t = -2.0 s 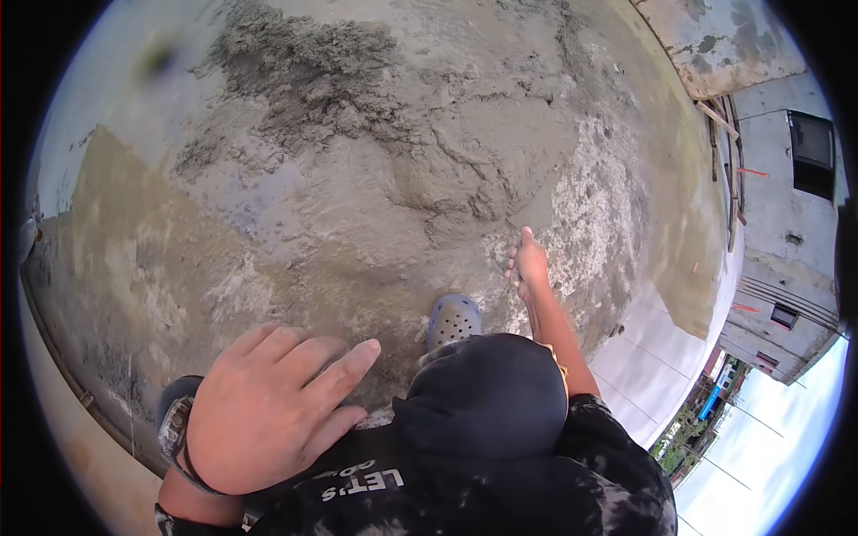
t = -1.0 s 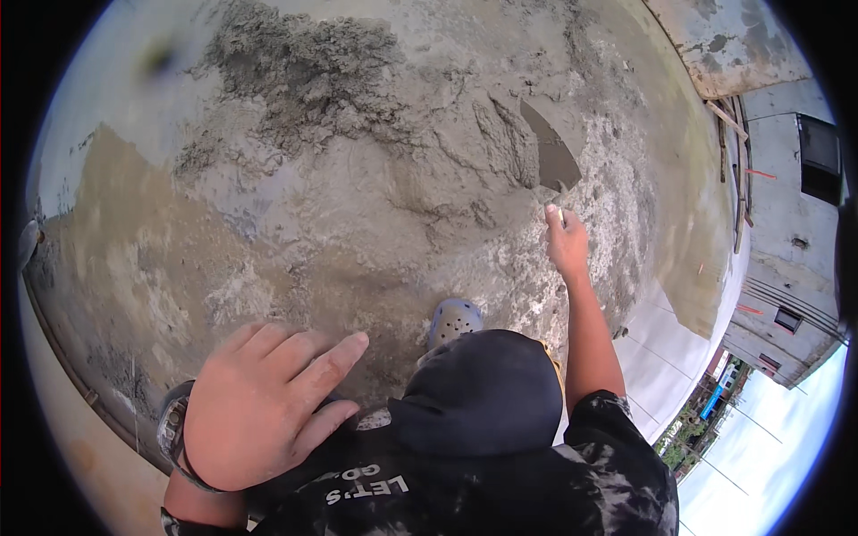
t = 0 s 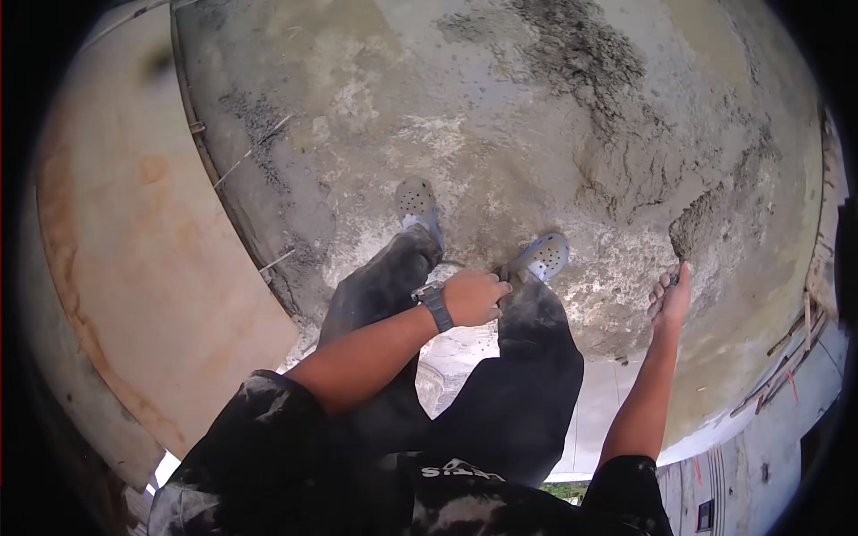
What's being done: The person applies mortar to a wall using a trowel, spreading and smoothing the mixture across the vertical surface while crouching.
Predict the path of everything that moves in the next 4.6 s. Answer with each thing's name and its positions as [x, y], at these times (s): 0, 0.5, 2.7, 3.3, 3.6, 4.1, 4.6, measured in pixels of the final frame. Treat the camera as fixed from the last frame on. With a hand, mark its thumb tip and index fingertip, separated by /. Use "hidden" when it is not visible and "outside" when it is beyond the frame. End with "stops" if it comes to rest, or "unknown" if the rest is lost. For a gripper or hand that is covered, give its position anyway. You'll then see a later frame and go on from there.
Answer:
pointed steel trowel with yellow handle: [690, 234] [645, 209] [244, 94] [456, 150] [536, 206] [629, 259] [609, 207]
left hand: [498, 316]/[507, 292] [331, 353]/[329, 327] unknown
right hand: [687, 261]/[670, 270] [660, 257]/[644, 280] [248, 129]/[255, 131] [439, 210]/[447, 221] [519, 256]/[521, 260] [617, 266]/[599, 265] [618, 229]/[597, 236]

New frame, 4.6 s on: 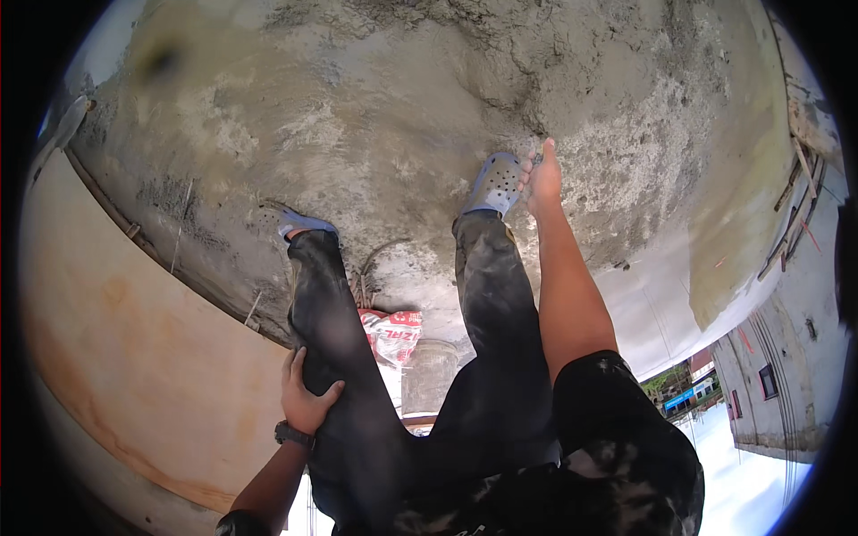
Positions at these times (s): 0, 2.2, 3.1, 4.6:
pointed steel trowel with yellow handle: [538, 117] [145, 153] [522, 200] [560, 92]
left hand: [341, 383]/[303, 347] [129, 418]/[109, 409] [312, 398]/[279, 348] [356, 393]/[317, 349]
right hand: [558, 138]/[537, 154] [162, 184]/[167, 183] [496, 264]/[501, 262] [567, 110]/[549, 126]

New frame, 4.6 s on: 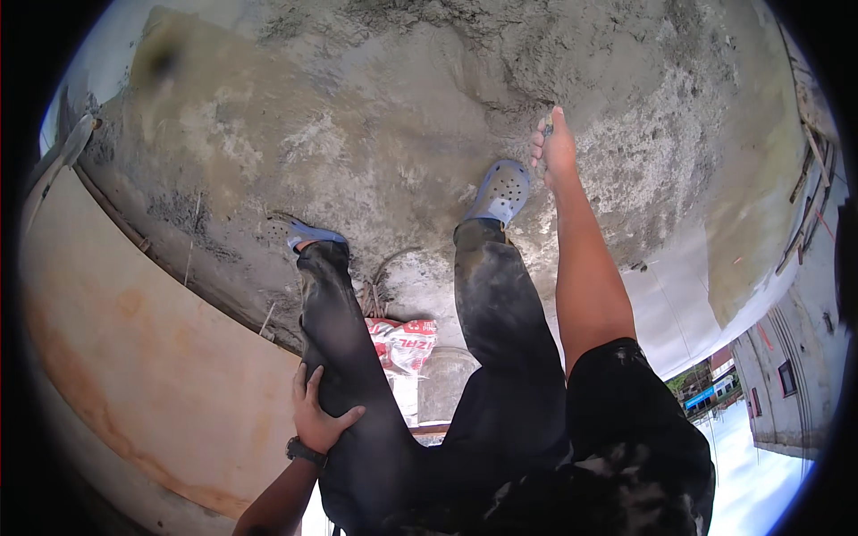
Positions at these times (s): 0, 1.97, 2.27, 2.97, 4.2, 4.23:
pointed steel trowel with yellow handle: [547, 88] [141, 243] [150, 217] [287, 132] [534, 97] [527, 103]
right hand: [556, 107]/[540, 126] [149, 252]/[153, 244] [159, 240]/[166, 235] [305, 212]/[328, 224] [520, 117]/[523, 131] [502, 124]/[510, 137]

